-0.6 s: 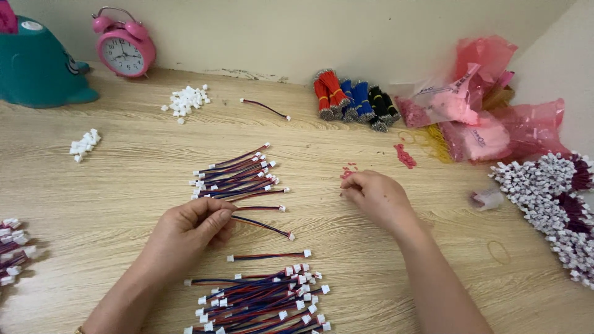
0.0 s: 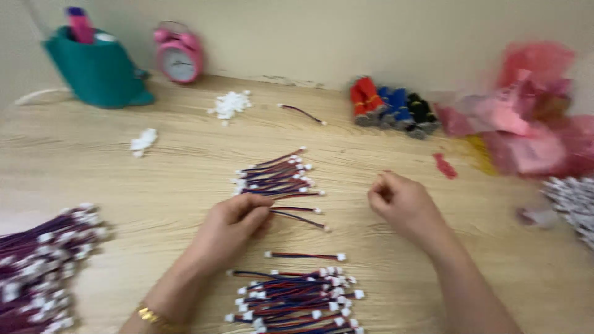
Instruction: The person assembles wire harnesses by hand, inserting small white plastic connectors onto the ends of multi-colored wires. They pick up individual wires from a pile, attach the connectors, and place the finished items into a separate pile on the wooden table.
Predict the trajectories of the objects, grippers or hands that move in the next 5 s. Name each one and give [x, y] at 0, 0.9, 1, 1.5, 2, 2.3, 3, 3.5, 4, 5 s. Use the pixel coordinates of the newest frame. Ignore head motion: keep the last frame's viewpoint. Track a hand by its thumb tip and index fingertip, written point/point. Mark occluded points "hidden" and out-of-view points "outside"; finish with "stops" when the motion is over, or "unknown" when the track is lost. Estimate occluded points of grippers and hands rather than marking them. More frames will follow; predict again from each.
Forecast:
red and blue wire harness with white connectors: [297, 218] [270, 205] [269, 205] [279, 206] [279, 206] [278, 209] [279, 210] [277, 210] [278, 208] [273, 212]
left hand: [265, 212]/[273, 205] [261, 202]/[263, 195] stops
right hand: [370, 199]/[372, 194] [275, 215]/[270, 205] [276, 212]/[271, 204] [272, 212]/[267, 207] [269, 213]/[270, 206] [271, 210]/[268, 207] [272, 211]/[269, 209] [272, 211]/[272, 206] [268, 211]/[269, 204] [270, 213]/[266, 215]

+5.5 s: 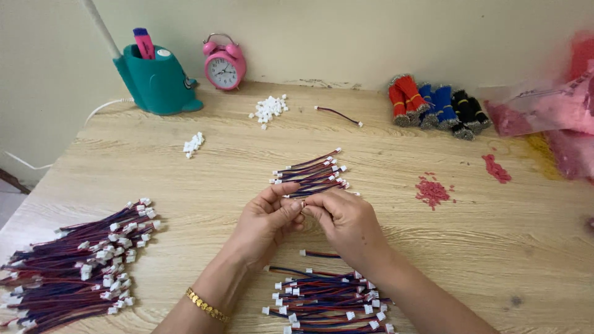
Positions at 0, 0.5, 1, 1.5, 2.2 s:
left hand: [298, 204]/[297, 187] [301, 207]/[300, 191] [300, 206]/[300, 190] [304, 207]/[305, 191] [287, 196]/[287, 186]
right hand: [307, 205]/[303, 206] [307, 209]/[302, 211] [306, 211]/[301, 209] [306, 212]/[300, 211] [316, 263]/[326, 247]

